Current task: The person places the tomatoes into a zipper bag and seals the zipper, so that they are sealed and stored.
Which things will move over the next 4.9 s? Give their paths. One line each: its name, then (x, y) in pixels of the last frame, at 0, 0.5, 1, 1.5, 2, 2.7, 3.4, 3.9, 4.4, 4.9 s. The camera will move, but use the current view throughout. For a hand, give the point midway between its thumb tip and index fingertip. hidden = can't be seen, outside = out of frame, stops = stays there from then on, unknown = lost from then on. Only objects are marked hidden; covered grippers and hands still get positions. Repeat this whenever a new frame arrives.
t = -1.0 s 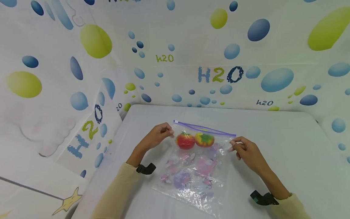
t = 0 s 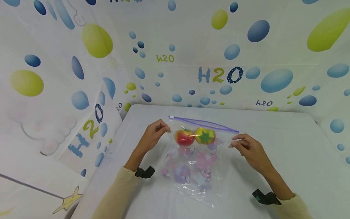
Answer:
clear zipper bag with purple seal: (194, 158) (196, 158) (198, 157) (198, 159) (198, 158) (203, 162) (202, 166) (202, 168) stops
red and yellow tomato: (185, 137) (187, 137) (187, 139) (188, 146) (188, 144) (186, 173) (184, 178) stops
red and yellow tomato: (205, 136) (207, 135) (208, 136) (207, 139) (207, 138) (203, 160) (201, 170) (202, 172) (201, 171) (202, 168)
left hand: (165, 130) (166, 130) (167, 130) (167, 130) (164, 131) (172, 135) (168, 137) stops
right hand: (229, 141) (232, 140) (231, 141) (230, 140) (232, 139) (231, 139) (230, 140) (226, 138) (209, 131) (176, 133)

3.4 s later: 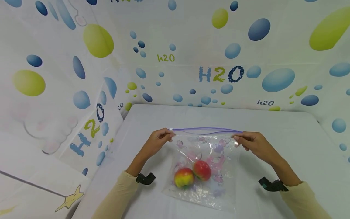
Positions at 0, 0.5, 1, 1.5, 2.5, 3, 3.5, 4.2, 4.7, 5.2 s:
right hand: (230, 139) (227, 138) (210, 130) (177, 132) (169, 132) (169, 134) (168, 134) (172, 135) stops

